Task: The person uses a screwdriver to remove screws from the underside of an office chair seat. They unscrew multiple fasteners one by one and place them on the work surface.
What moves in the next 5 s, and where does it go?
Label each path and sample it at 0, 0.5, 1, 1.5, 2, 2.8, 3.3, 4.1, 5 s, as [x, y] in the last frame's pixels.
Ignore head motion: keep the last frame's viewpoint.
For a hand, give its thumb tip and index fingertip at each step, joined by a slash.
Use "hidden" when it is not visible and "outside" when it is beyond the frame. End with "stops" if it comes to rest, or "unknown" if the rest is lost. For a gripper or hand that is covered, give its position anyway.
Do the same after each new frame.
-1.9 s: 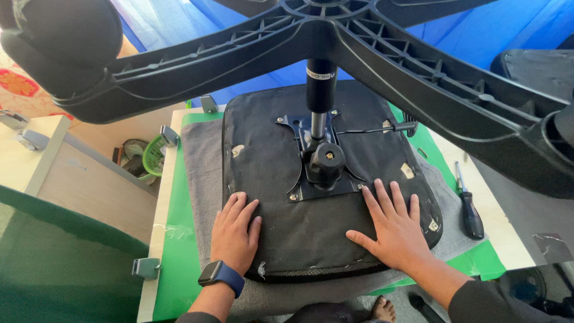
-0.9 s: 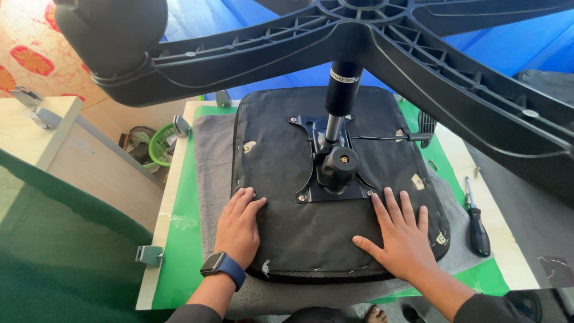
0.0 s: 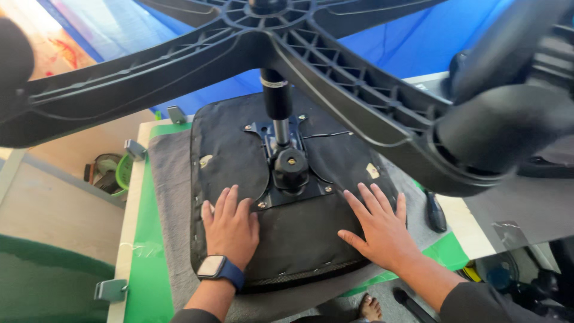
black-handled screwdriver: [432, 205] [435, 184] [433, 181] [340, 197] [302, 198] [238, 233] [157, 248] [159, 221] [203, 200]
left hand: [253, 216]/[248, 200] [286, 222]/[283, 201] [213, 240]/[193, 226] [223, 248]/[198, 235] [222, 253]/[200, 243] [215, 256]/[188, 234] [207, 239]/[201, 201] [203, 249]/[179, 232] [221, 268]/[210, 248]
right hand: [341, 234]/[348, 191] [430, 205]/[433, 185] [426, 206]/[433, 188] [347, 217]/[346, 198] [317, 208]/[313, 194] [259, 223]/[260, 217] [208, 239]/[200, 218] [203, 220]/[200, 209] [230, 204]/[228, 194]

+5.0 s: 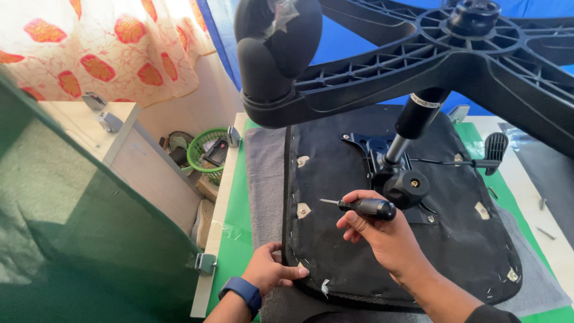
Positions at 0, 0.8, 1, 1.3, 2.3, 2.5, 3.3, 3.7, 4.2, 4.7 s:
black-handled screwdriver: [358, 206] [347, 215] [341, 218] [330, 224] [313, 229] [312, 230] [308, 222] [302, 227] [300, 230] [301, 237]
left hand: [303, 270]/[287, 247] [299, 270]/[278, 243] [289, 263]/[285, 240] [300, 275]/[306, 249] [296, 278]/[299, 266] [296, 277]/[298, 265] [305, 271]/[302, 263] [305, 272]/[300, 266] [309, 269]/[307, 260] [300, 272]/[307, 255]
right hand: [348, 213]/[343, 203] [333, 228]/[334, 216] [330, 229]/[328, 217] [318, 238]/[315, 223] [299, 250]/[300, 234] [298, 250]/[299, 233] [297, 242]/[296, 210] [292, 240]/[289, 209] [291, 240]/[285, 211] [311, 236]/[284, 222]

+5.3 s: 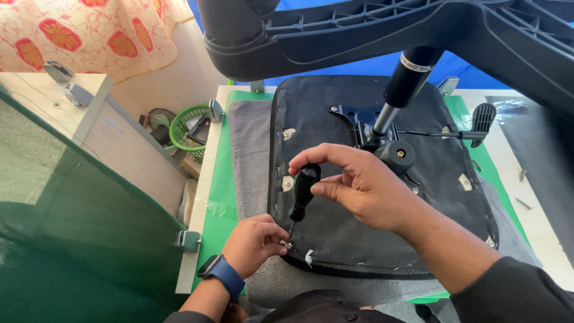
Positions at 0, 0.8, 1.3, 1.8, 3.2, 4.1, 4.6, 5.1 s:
black-handled screwdriver: [301, 199] [274, 222] [272, 219] [290, 207] [290, 206] [276, 220] [279, 218] [290, 209]
left hand: [285, 252]/[287, 240] [286, 249]/[284, 237] [289, 246]/[295, 240] [292, 248]/[295, 237] stops
right hand: [313, 188]/[292, 167] [274, 252]/[253, 213] [281, 217]/[248, 197] [286, 230]/[268, 182] [291, 207]/[272, 191] [279, 243]/[251, 193] [274, 246]/[252, 199] [288, 216]/[274, 195]

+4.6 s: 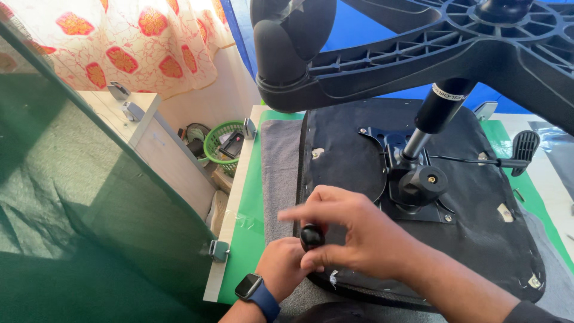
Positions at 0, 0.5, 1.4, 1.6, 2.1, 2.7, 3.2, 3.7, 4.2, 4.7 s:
black-handled screwdriver: [312, 240] [323, 232] [320, 233] [317, 236] [308, 239] [320, 237] [333, 227] [313, 232] [318, 233] [332, 229]
right hand: [306, 268]/[287, 220] [321, 240]/[308, 217] [319, 236]/[317, 199] [321, 243]/[304, 213] [312, 252]/[293, 227] [328, 237]/[302, 227] [316, 231]/[337, 203] [301, 256]/[294, 212] [312, 248]/[304, 217] [328, 236]/[324, 215]

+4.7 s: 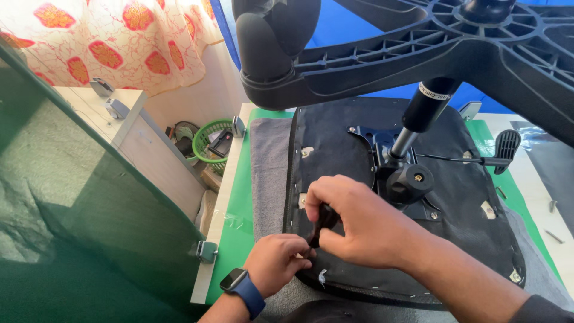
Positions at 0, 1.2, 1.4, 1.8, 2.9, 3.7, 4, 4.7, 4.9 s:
black-handled screwdriver: [322, 225] [324, 225] [322, 227] [334, 218] [354, 229] [359, 232] [369, 233] [365, 233] [353, 209]
metal screw: [307, 257] [308, 264] [307, 263] [310, 253] [305, 259] [269, 240] [263, 239] [273, 228] [273, 228]
left hand: [309, 264]/[306, 258] [305, 272]/[307, 263] [305, 268]/[306, 259] [310, 261]/[299, 261] [306, 262]/[299, 262] [267, 231]/[270, 224] [261, 233]/[262, 227] [265, 227]/[267, 223] [274, 221]/[275, 217]
right hand: [318, 232]/[314, 212] [320, 225]/[322, 192] [319, 231]/[318, 196] [335, 222]/[333, 192] [373, 213]/[369, 196] [379, 214]/[376, 201] [396, 212]/[388, 205] [385, 212]/[386, 207] [373, 192]/[378, 183]

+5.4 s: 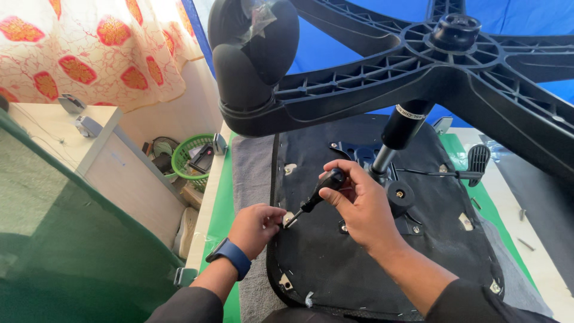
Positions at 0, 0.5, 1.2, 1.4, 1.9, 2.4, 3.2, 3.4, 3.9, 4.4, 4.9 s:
black-handled screwdriver: [317, 196] [309, 186] [306, 179] [303, 177] [299, 179] [286, 177] [283, 176] [284, 173] [287, 176] [283, 179] [281, 180]
left hand: [276, 229]/[284, 212] [289, 222]/[289, 214] [291, 218]/[288, 212] [291, 219]/[288, 213] [282, 226]/[284, 210] [287, 212]/[282, 198] [286, 188]/[289, 176] [289, 189]/[287, 180] [296, 190]/[291, 181] [284, 191]/[284, 176] [282, 194]/[280, 178]
right hand: [320, 191]/[324, 170] [307, 184]/[312, 159] [301, 182]/[304, 154] [297, 179]/[298, 148] [301, 173]/[299, 136] [291, 171]/[273, 140] [275, 169]/[269, 151] [272, 170]/[262, 147] [276, 160]/[294, 152] [281, 164]/[277, 144] [276, 170]/[277, 145]

